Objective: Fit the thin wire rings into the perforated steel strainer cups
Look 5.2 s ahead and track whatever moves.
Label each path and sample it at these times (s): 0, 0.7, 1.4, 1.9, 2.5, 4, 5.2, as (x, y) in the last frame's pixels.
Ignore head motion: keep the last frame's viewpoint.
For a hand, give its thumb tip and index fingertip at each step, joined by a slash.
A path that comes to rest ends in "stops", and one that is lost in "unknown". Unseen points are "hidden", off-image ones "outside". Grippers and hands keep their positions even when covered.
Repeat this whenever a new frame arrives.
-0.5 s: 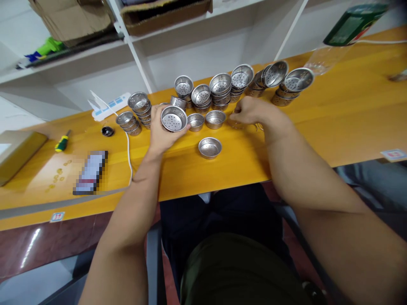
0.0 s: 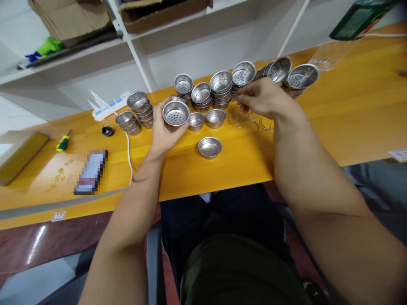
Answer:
perforated steel strainer cup: (176, 114) (184, 119) (189, 122) (190, 123) (186, 122) (170, 111) (173, 122)
thin wire ring: (240, 112) (208, 109) (196, 116) (194, 118) (190, 123) hidden hidden
perforated steel strainer cup: (210, 147) (210, 147) (210, 147) (210, 147) (210, 147) (210, 147) (204, 134)
left hand: (189, 129)/(170, 101) (198, 130)/(183, 105) (203, 139)/(188, 110) (208, 139)/(189, 112) (202, 135)/(190, 114) (183, 121)/(165, 102) (204, 148)/(203, 124)
right hand: (237, 100)/(232, 102) (194, 102)/(198, 105) (189, 114)/(189, 114) (189, 114)/(189, 112) (190, 129)/(197, 121) (189, 122)/(183, 109) (229, 130)/(229, 126)

